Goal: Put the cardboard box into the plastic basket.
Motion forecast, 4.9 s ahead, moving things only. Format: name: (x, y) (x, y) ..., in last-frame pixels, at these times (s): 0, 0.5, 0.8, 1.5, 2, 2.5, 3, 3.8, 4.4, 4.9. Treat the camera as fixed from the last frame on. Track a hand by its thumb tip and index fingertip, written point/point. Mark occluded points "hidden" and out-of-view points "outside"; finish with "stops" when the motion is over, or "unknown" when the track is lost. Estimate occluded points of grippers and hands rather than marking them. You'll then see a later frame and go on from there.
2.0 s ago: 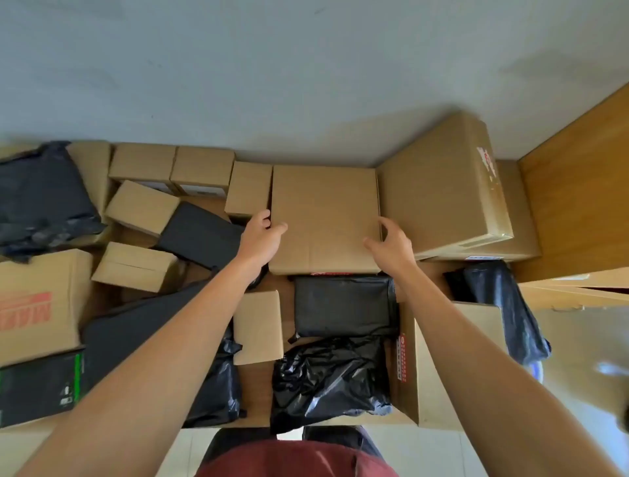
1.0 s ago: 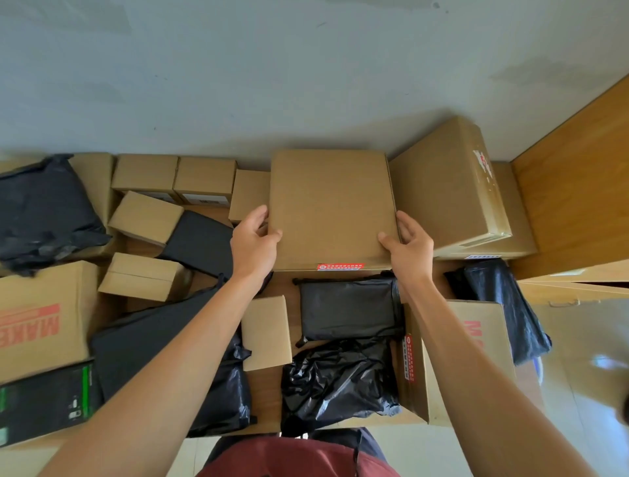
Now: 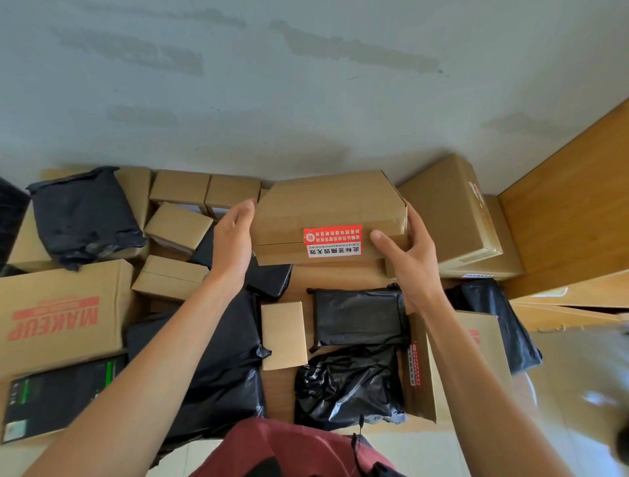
square cardboard box with shipping label and red seal sticker: (330, 216) (349, 225) (337, 225) (318, 199) (323, 182) (326, 207) (299, 180) (307, 159) (267, 181) (205, 240)
left hand: (250, 199)/(253, 199) (306, 252)/(274, 194) (294, 246)/(266, 192) (255, 207)/(244, 203) (280, 225)/(266, 230) (243, 206)/(240, 201) (243, 225)/(207, 202) (196, 205)/(183, 187) (202, 236)/(177, 198) (140, 314)/(86, 272)
right hand: (370, 233)/(393, 206) (421, 214)/(405, 220) (428, 199)/(407, 212) (386, 256)/(398, 249) (364, 253)/(372, 242) (410, 233)/(400, 231) (394, 213)/(402, 200) (346, 239)/(374, 201) (320, 248)/(352, 208) (280, 289)/(316, 237)

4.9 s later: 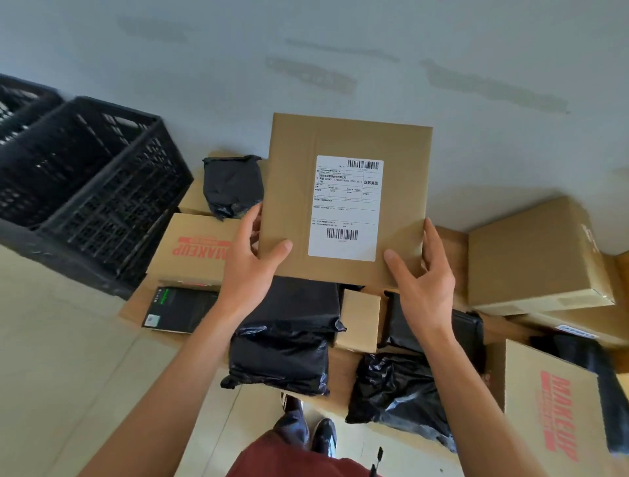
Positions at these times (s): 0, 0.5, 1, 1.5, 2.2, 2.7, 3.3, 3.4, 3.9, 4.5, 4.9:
square cardboard box with shipping label and red seal sticker: (346, 201) (171, 216) outside outside outside outside (14, 141) (21, 144) (69, 167) (108, 177) (119, 175)
left hand: (289, 241)/(264, 203) (109, 285)/(61, 255) outside outside outside outside outside outside (28, 174)/(36, 157) (70, 184)/(79, 171) (86, 186)/(91, 171)
right hand: (390, 253)/(428, 222) (234, 251)/(262, 206) outside outside outside outside outside/(49, 151) (5, 181)/(51, 152) (52, 195)/(91, 176) (100, 205)/(127, 188) (112, 204)/(135, 185)

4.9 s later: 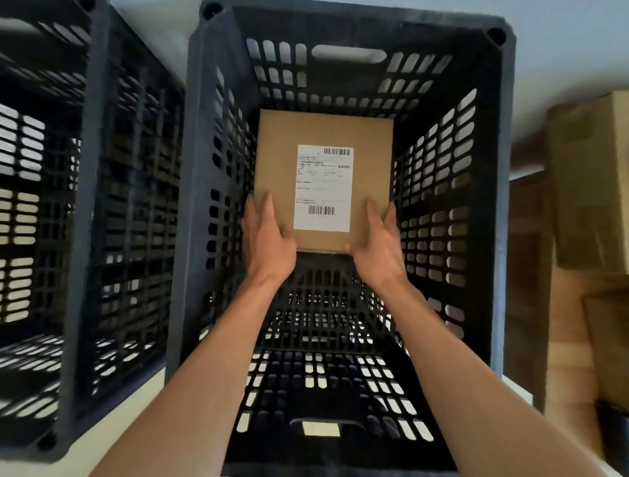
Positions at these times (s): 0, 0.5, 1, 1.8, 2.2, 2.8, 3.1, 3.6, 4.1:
left hand: (281, 227)/(263, 191) (288, 253)/(280, 211) (289, 254)/(279, 213) (305, 254)/(290, 215) (323, 258)/(329, 208) outside outside outside outside
right hand: (351, 249)/(371, 197) (344, 249)/(367, 201) (357, 252)/(351, 206) (364, 258)/(372, 216) (454, 289)/(457, 253) outside outside outside outside

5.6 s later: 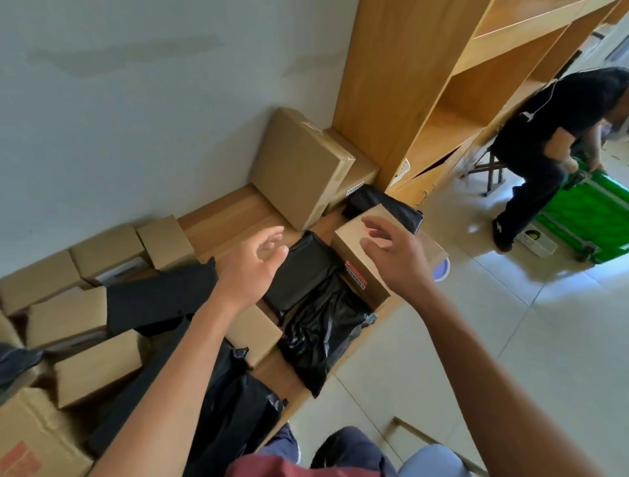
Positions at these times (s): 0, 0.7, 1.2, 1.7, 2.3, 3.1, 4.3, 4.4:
square cardboard box with shipping label and torn sticker: (300, 168) (300, 168) (297, 165) (262, 180) (247, 181) (254, 189) (146, 249) (115, 278)
left hand: (283, 245)/(284, 227) (293, 217)/(290, 207) (303, 195)/(298, 186) (275, 178)/(260, 173) (249, 184)/(218, 187) (249, 196)/(218, 188) (135, 325)/(70, 329) (93, 386)/(2, 402)
right hand: (364, 237)/(361, 216) (336, 174)/(360, 149) (326, 169)/(347, 147) (312, 210)/(314, 166) (306, 231)/(289, 203) (327, 176)/(320, 161) (241, 241)/(240, 204) (210, 268)/(210, 225)

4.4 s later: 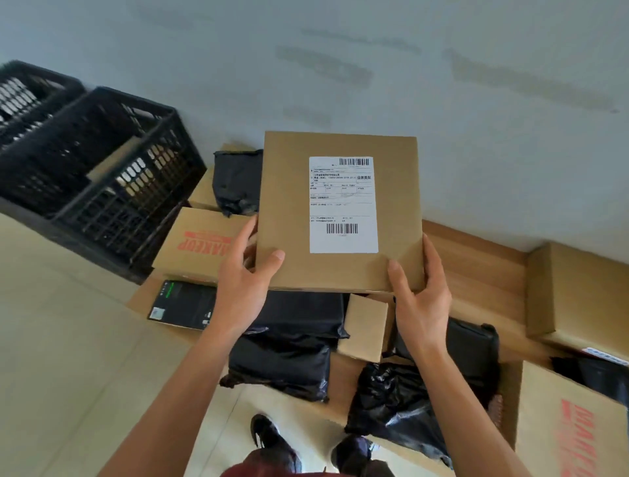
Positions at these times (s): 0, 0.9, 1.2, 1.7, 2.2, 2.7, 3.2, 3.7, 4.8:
square cardboard box with shipping label and torn sticker: (340, 210) (28, 214) outside outside outside (26, 127) (91, 140) (121, 151) (132, 153)
left hand: (280, 250)/(255, 215) outside outside outside outside outside (31, 138)/(32, 120) (68, 149)/(72, 134) (77, 167)/(91, 153)
right hand: (393, 263)/(426, 237) (92, 221)/(98, 192) (51, 202)/(51, 177) outside outside (38, 140)/(65, 129) (60, 155)/(103, 144) (93, 164)/(128, 157) (108, 166)/(131, 155)

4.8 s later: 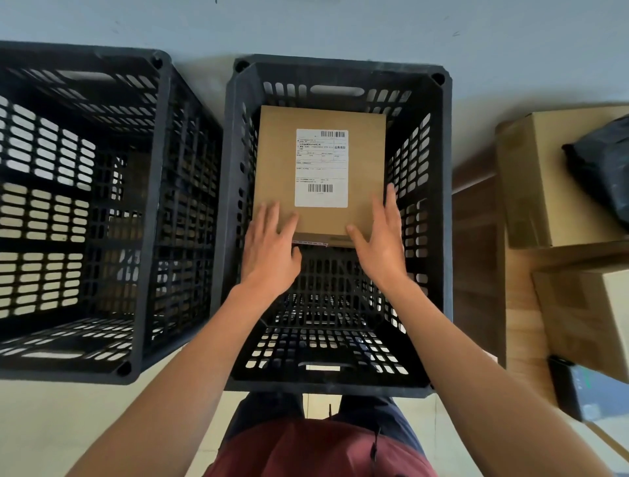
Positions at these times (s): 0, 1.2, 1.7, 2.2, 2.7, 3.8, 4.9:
left hand: (295, 244)/(292, 207) (357, 215)/(363, 193) outside outside outside outside outside
right hand: (351, 226)/(375, 190) (459, 247)/(458, 217) outside outside outside outside outside

